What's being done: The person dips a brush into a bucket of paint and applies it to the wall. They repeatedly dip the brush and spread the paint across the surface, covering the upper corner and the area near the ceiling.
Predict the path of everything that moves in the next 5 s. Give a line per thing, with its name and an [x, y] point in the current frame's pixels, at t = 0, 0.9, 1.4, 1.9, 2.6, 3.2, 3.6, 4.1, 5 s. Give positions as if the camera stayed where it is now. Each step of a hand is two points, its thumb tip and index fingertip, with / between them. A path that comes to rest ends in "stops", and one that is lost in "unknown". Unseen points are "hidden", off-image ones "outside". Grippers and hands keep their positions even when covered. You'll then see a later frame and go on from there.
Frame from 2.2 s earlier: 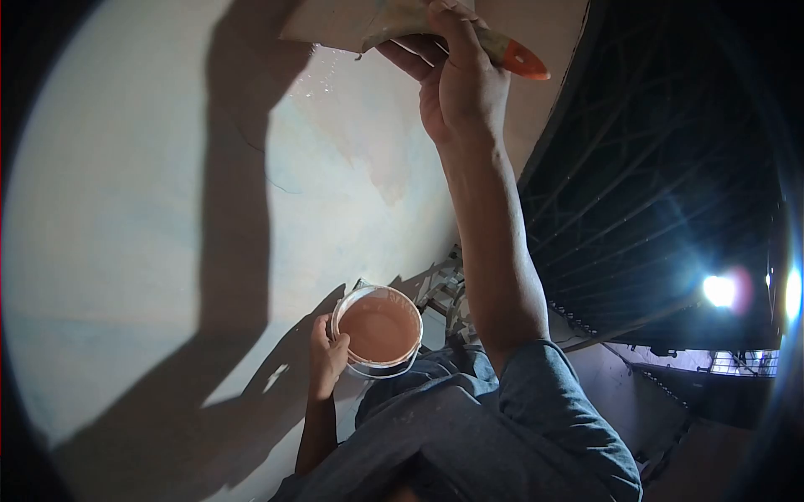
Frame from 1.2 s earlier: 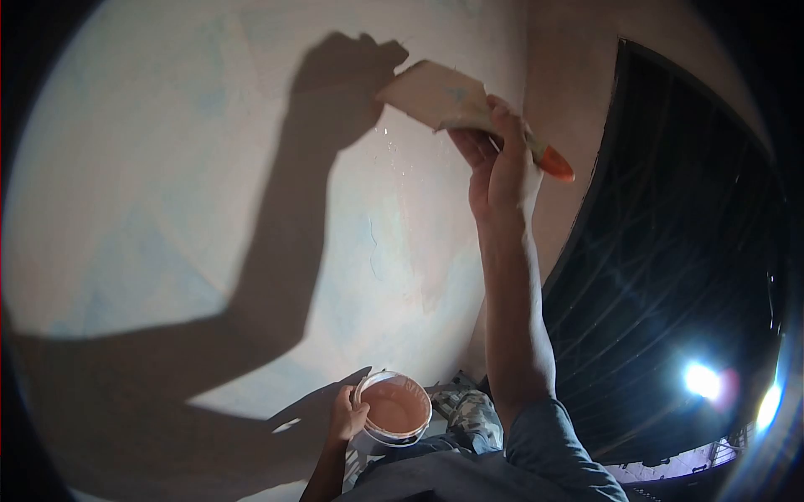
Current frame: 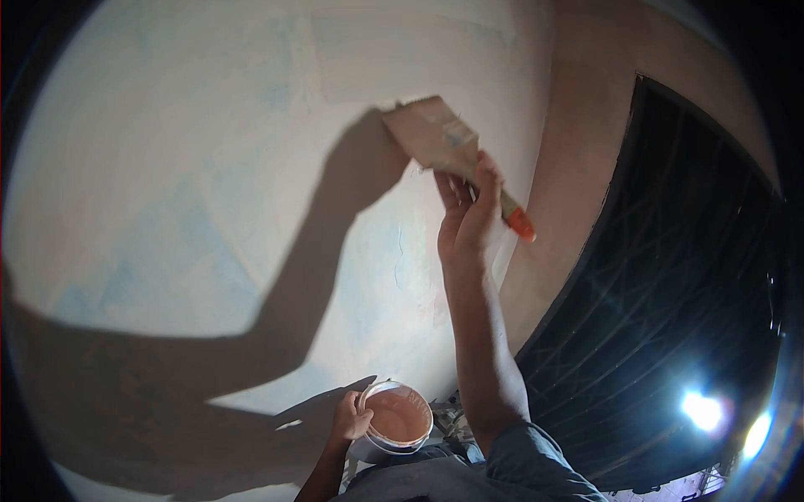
wide paintbrush with orange-tipped handle: [457, 152] [485, 175] [497, 187] [480, 236] [505, 198] [464, 334] [505, 247] [470, 330] [478, 336]
small white paint bucket: [394, 419] [395, 418] [395, 417] [395, 416] [396, 415] [400, 412] [408, 403] [415, 399] [416, 393]
left hand: [368, 411]/[363, 398] [367, 411]/[362, 399] [367, 410]/[362, 399] [367, 410]/[364, 396] [367, 410]/[365, 398] [374, 410]/[368, 396] [379, 404]/[375, 388] [385, 397]/[381, 380] [388, 394]/[382, 380]
right hand: [490, 168]/[481, 158] [516, 191]/[506, 185] [518, 202]/[511, 195] [499, 245]/[494, 239] [526, 206]/[524, 194] [471, 333]/[471, 330] [522, 255]/[520, 254] [477, 330]/[475, 329] [487, 338]/[486, 337]

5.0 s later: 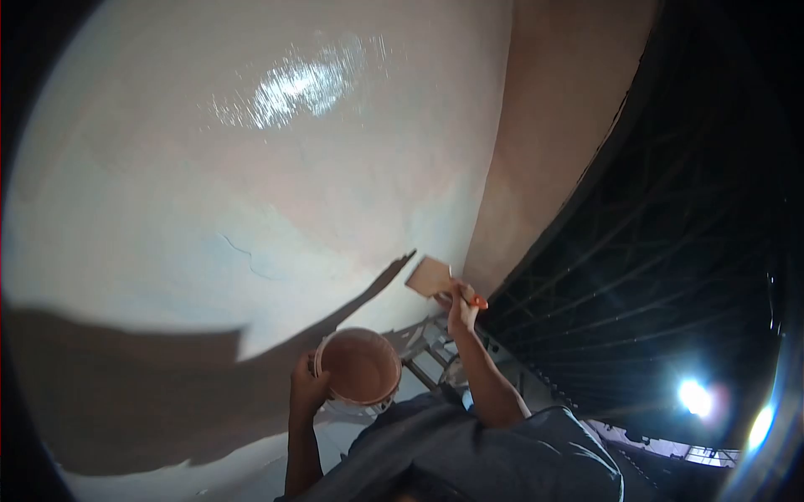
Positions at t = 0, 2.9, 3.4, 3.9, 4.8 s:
wide paintbrush with orange-tipped handle: [442, 282] hidden hidden hidden outside
small white paint bucket: [358, 368] hidden hidden hidden [332, 345]

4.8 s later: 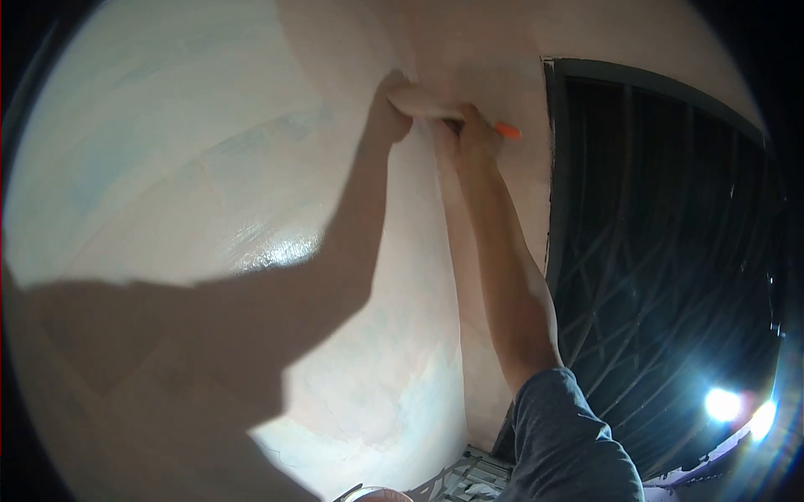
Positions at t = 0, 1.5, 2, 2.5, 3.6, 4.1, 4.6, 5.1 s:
wide paintbrush with orange-tipped handle: [446, 110] [485, 329] [470, 352] [445, 387] [419, 348] [388, 405] [387, 417] [388, 421]
small white paint bucket: [377, 496] outside hidden hidden [393, 433] [385, 429] stops
left hand: [406, 60]/[413, 53] outside unknown
right hand: [466, 98]/[465, 98] [494, 321]/[491, 318] unknown

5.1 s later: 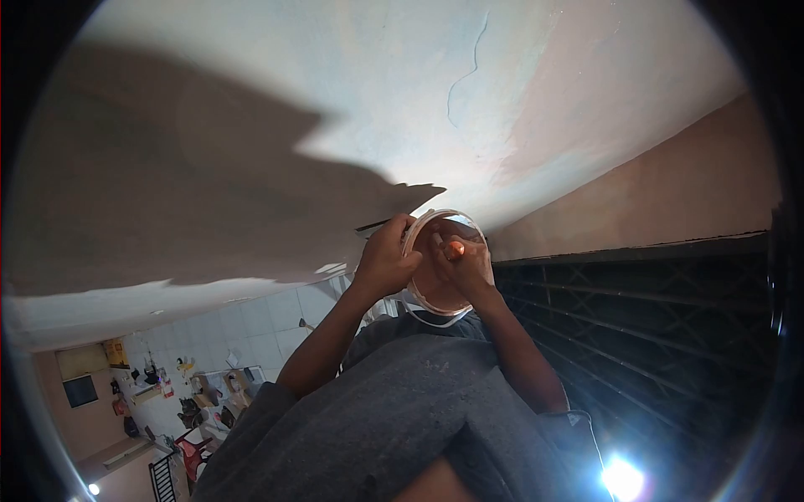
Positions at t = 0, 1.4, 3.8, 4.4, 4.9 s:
wide paintbrush with orange-tipped handle: [447, 246] [496, 256] hidden hidden hidden
small white paint bucket: [445, 264] [438, 250] hidden hidden [398, 254]
right hand: [438, 247]/[448, 252] [526, 267]/[523, 259] unknown

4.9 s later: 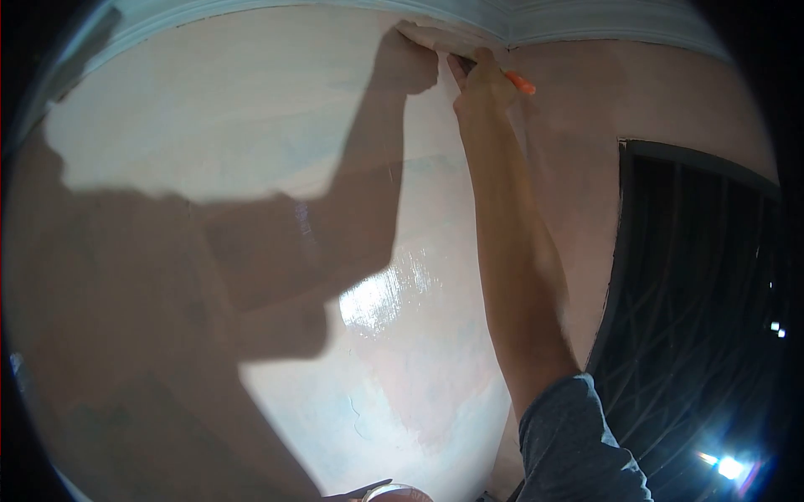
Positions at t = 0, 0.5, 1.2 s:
wide paintbrush with orange-tipped handle: [462, 49] [488, 90] [502, 127]
small white paint bucket: [397, 496] outside outside
right hand: [482, 54]/[487, 64] [508, 95]/[507, 99] [526, 135]/[521, 135]

